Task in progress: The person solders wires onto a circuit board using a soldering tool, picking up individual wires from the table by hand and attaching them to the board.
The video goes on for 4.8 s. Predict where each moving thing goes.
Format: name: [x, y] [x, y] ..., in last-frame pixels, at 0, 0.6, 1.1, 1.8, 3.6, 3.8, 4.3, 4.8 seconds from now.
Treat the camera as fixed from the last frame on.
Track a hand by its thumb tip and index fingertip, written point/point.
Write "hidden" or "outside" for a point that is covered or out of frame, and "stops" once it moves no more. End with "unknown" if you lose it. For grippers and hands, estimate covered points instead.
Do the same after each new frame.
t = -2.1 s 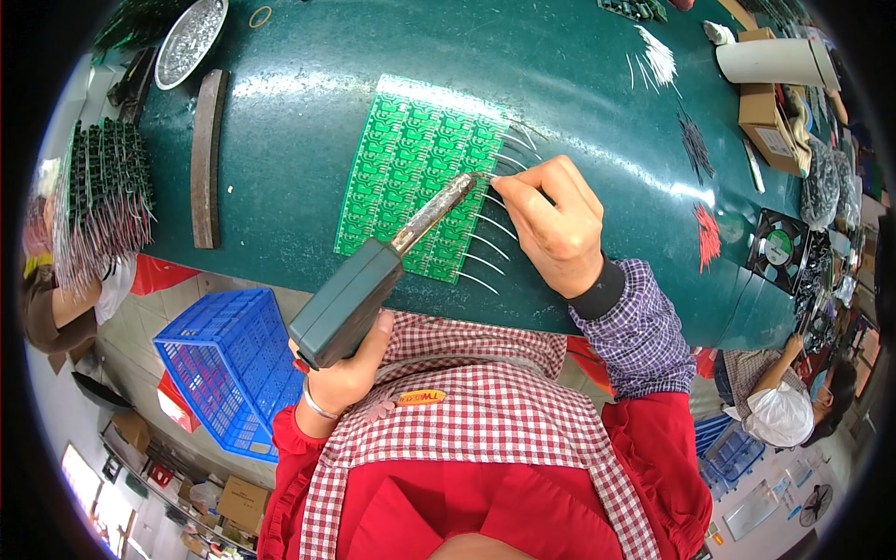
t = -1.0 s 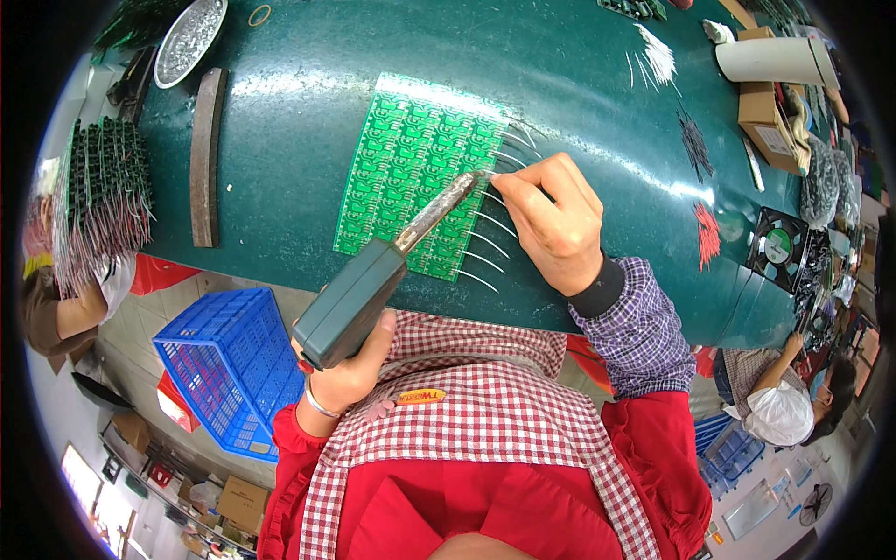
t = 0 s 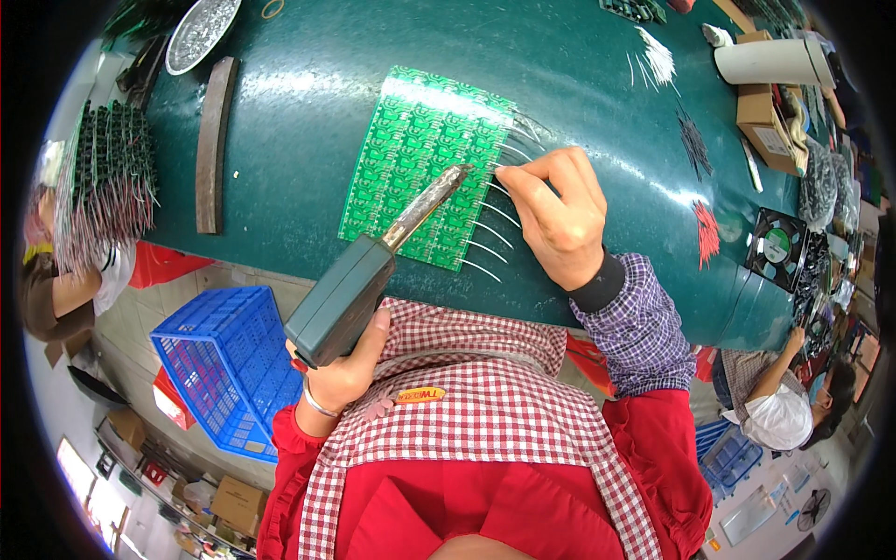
dark green soldering gun: [351, 283] [355, 293] [365, 290] [356, 294] [352, 311] [362, 308] [355, 309] [354, 310]
bunch of short black wires: [494, 168] [485, 187] [486, 187] [485, 185] [482, 203] stops
left hand: [381, 316]/[372, 301] [384, 325]/[376, 308] [392, 325]/[384, 310] [386, 324]/[377, 306] [381, 341]/[372, 324] stops
right hand: [512, 188]/[506, 173] [504, 202]/[497, 191] [505, 200]/[497, 192] [505, 200]/[497, 191] [502, 215]/[494, 208] stops

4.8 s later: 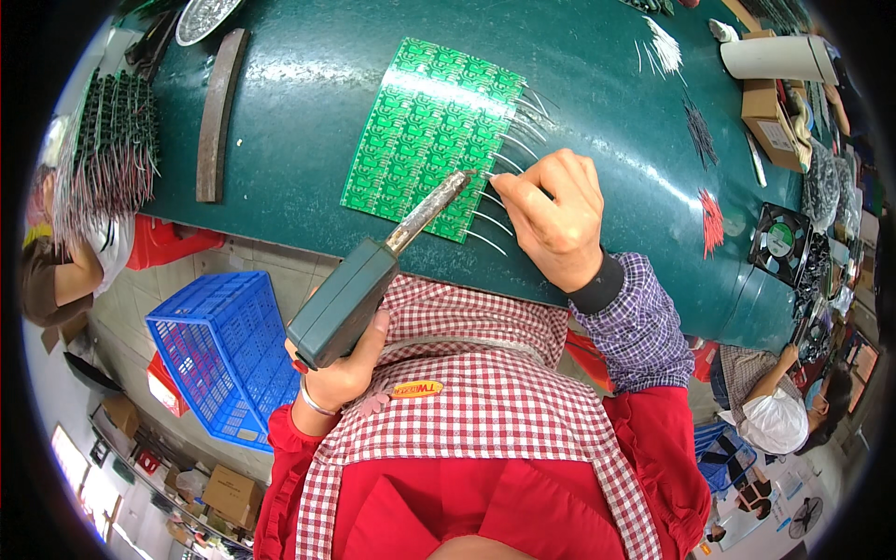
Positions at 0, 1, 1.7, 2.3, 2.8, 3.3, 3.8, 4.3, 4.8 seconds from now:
dark green soldering gun: [351, 287] [355, 299] [353, 299] [347, 302] [351, 312] [358, 311] [360, 310] [349, 311] [299, 292]
bunch of short black wires: [487, 178] [481, 195] [481, 193] [484, 201] [476, 207] [477, 206] [476, 205] hidden hidden
left hand: [380, 319]/[370, 300] [381, 330]/[372, 308] [382, 331]/[373, 311] [377, 333]/[365, 309] [379, 341]/[368, 321] [381, 342]/[373, 323] [383, 342]/[374, 325] [377, 340]/[366, 318] [337, 317]/[321, 290]
right hand: [506, 192]/[500, 183] [499, 207]/[495, 202] [500, 205]/[496, 200] [500, 206]/[496, 202] [494, 219]/[493, 214] stops

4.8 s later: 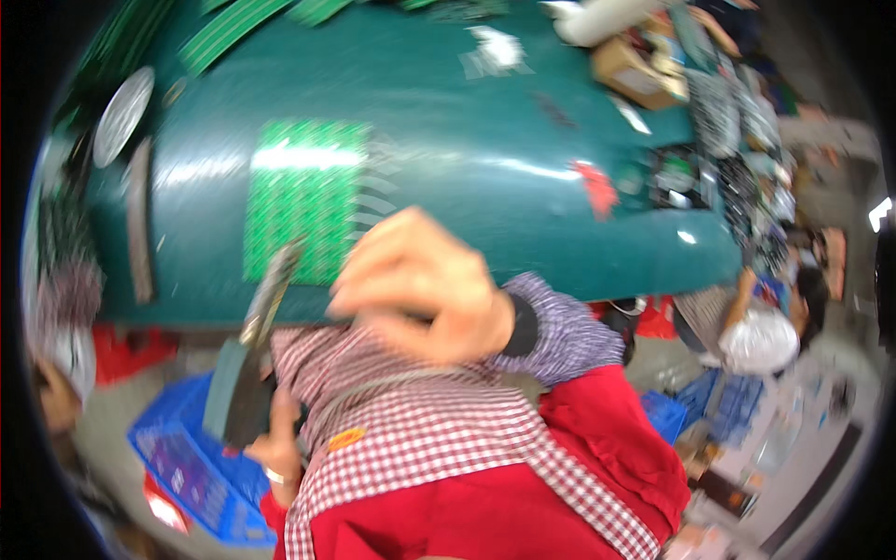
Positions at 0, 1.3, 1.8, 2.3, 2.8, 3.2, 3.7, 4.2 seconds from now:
dark green soldering gun: [242, 371] [201, 349] [214, 338] [229, 351] [245, 363] [261, 374] [283, 389] [290, 389]
short black wire: hidden hidden hidden hidden [551, 106] [480, 167] [366, 272] [366, 272]
left hand: [281, 387]/[261, 365] [265, 367]/[245, 345] [254, 357]/[239, 338] [272, 368]/[242, 340] [281, 379]/[258, 357] [303, 397]/[280, 374] [315, 410]/[303, 396] [322, 410]/[311, 399]
right hand: [371, 317]/[347, 311] outside [545, 119]/[548, 117] [557, 114]/[564, 115] [557, 112]/[558, 109] [494, 157]/[494, 153] [379, 274]/[379, 268] [378, 274]/[380, 269]

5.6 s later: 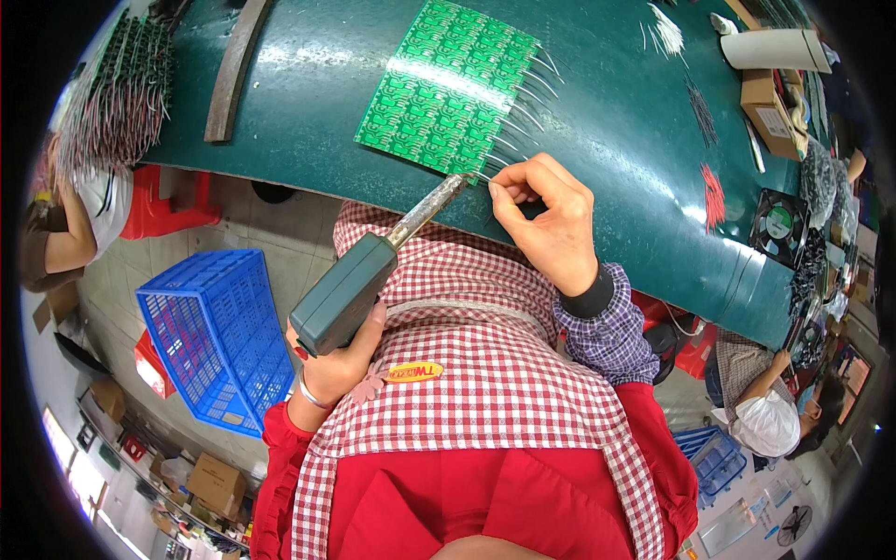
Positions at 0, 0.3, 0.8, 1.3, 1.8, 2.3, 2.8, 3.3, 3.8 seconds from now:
dark green soldering gun: [351, 279] [342, 280] [349, 279] [336, 279] [338, 275] [353, 250] [342, 222] [347, 205] [343, 205]
left hand: [379, 312]/[371, 294] [374, 313]/[365, 295] [376, 312]/[366, 289] [370, 310]/[358, 285] [373, 307]/[363, 286] [379, 284]/[368, 253] [377, 259]/[361, 222] [379, 243]/[364, 206] [378, 242]/[364, 204]

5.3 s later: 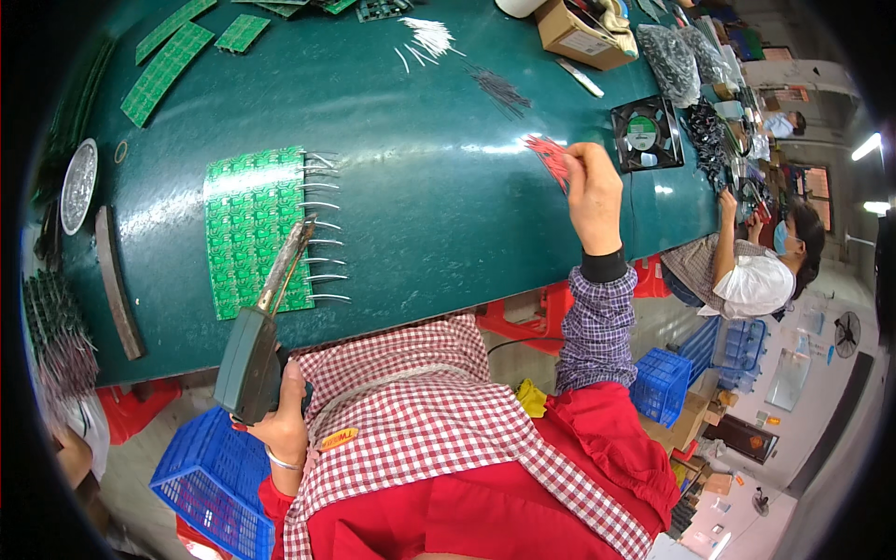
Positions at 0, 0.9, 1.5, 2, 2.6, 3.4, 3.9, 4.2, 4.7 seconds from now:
dark green soldering gun: [252, 350] [241, 351] [219, 344] [237, 312] [249, 300] [250, 299] [247, 304] [246, 307] [245, 314]
bunch of short red wires: [563, 162] [495, 162] [422, 149] [319, 164] [318, 165] [316, 165] [317, 164] [315, 165] [314, 175]
left hand: [289, 365]/[265, 343] [270, 363]/[250, 344] [264, 362]/[235, 331] [273, 338]/[242, 306] [280, 327]/[260, 301] [278, 326]/[260, 306] [277, 328]/[261, 309] [277, 329]/[257, 305] [276, 336]/[252, 308]
right hand: [562, 159]/[567, 155] [516, 164]/[515, 164] [434, 153]/[433, 147] [337, 168]/[324, 161] [337, 173]/[323, 162] stops

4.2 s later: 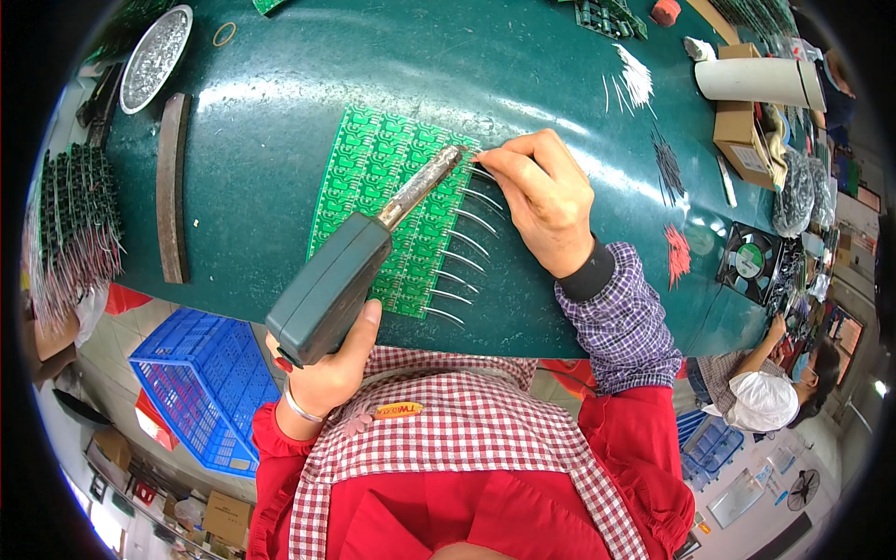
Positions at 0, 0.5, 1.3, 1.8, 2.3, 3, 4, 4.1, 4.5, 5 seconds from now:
dark green soldering gun: [339, 272] [334, 278] [343, 286] [341, 287] [341, 287] [335, 301] [335, 305] [335, 305] [336, 306] [331, 318]
bunch of short red wires: [477, 154] [474, 166] [469, 170] [470, 170] [471, 170] [464, 191] [465, 188] [465, 188] [466, 187] [461, 207]
left hand: [366, 307]/[354, 276] [361, 313]/[346, 277] [368, 323]/[357, 293] [367, 323]/[356, 297] [368, 324]/[356, 292] [362, 336]/[348, 304] [364, 340]/[352, 315] [362, 340]/[351, 314] [365, 340]/[349, 312] [361, 349]/[346, 320]
right hand: [491, 170]/[486, 157] [493, 175]/[491, 166] [484, 187]/[484, 178] [485, 186]/[484, 178] [485, 184]/[484, 176] [481, 204]/[479, 200] [482, 200]/[479, 197] [482, 200]/[479, 197] [480, 199]/[480, 195] [474, 221]/[475, 217]

